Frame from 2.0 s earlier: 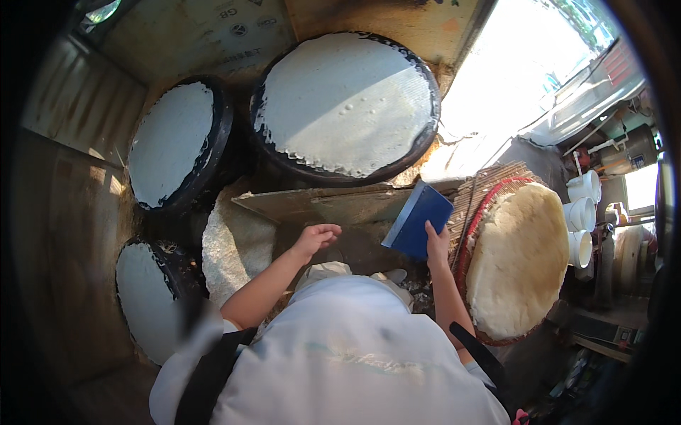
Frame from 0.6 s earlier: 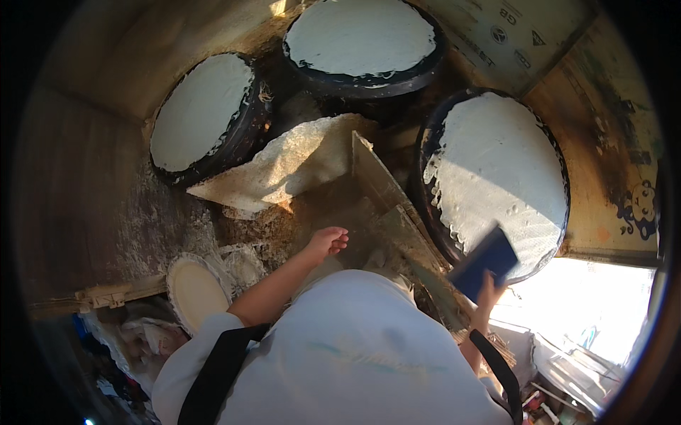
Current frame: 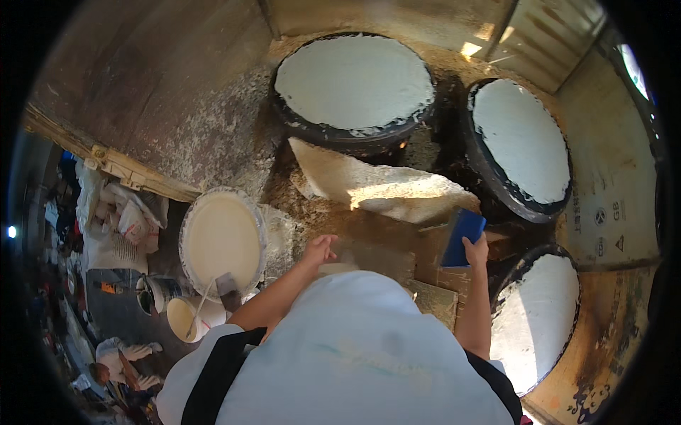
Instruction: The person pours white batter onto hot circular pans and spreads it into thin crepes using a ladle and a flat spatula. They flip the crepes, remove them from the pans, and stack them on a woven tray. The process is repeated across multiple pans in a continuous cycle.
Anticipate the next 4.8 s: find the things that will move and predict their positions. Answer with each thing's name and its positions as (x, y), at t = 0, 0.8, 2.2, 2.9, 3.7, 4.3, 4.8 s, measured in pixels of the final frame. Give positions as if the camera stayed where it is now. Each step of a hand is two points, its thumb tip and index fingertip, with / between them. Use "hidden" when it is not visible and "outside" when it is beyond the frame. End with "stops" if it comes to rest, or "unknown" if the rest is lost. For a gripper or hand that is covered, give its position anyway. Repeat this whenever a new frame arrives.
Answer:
blue flat scraper with metal edge: (463, 237) (342, 143) (429, 129) (444, 82) (416, 53) (302, 45) (298, 137)
left hand: (332, 241)/(336, 239) (294, 225)/(297, 222) (299, 195)/(303, 195) (303, 193)/(306, 195) (306, 189)/(309, 192) (307, 215)/(310, 216) (308, 218)/(312, 217)
right hand: (464, 239)/(476, 229) (350, 154)/(333, 142) (435, 124)/(439, 123) (445, 79)/(455, 82) (418, 52)/(423, 51) (313, 42)/(308, 36) (292, 137)/(290, 138)

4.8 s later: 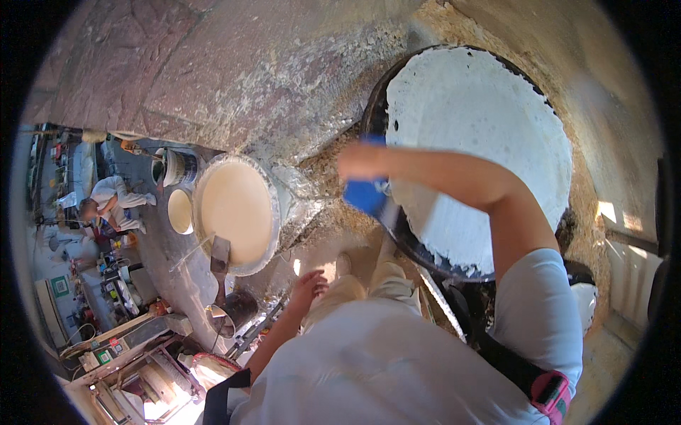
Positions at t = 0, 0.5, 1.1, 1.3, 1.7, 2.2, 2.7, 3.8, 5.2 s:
blue flat scraper with metal edge: (368, 186) (453, 296) (489, 300) (487, 352) (530, 310) (485, 283) (514, 296) (316, 221) (294, 274)
left hand: (317, 276)/(322, 272) (288, 269)/(293, 266) (286, 273)/(292, 270) (293, 263)/(299, 261) (313, 254)/(318, 250) (325, 249)/(330, 246) (334, 248)/(339, 245) (287, 290)/(295, 286) (273, 283)/(281, 280)
right hand: (362, 182)/(359, 179) (453, 316)/(449, 301) (479, 315)/(491, 307) (486, 353)/(497, 362) (534, 314)/(541, 321) (473, 293)/(495, 285) (516, 301)/(532, 295) (331, 231)/(323, 211) (301, 285)/(304, 263)

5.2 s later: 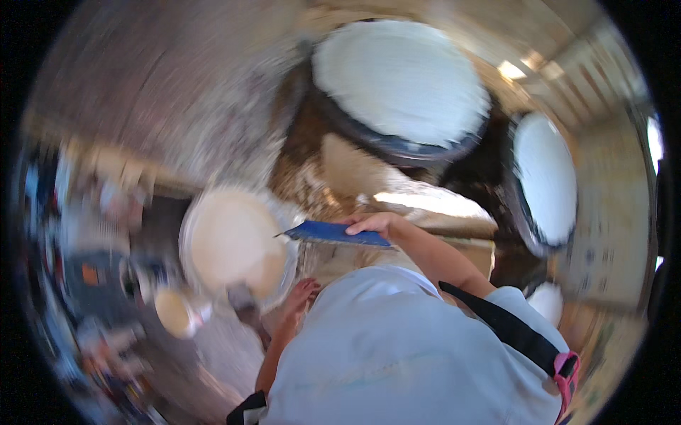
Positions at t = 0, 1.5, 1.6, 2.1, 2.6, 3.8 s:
blue flat scraper with metal edge: (333, 234) (529, 197) (529, 202) (523, 236) (446, 380) (411, 161)
left hand: (312, 283)/(317, 279) (409, 240)/(408, 240) (409, 238)/(409, 237) (371, 234)/(372, 233) (387, 214)/(387, 216) (364, 174)/(362, 171)
right hand: (348, 230)/(333, 224) (528, 213)/(529, 194) (527, 217)/(528, 198) (516, 248)/(524, 234) (443, 378)/(440, 384) (424, 178)/(414, 162)

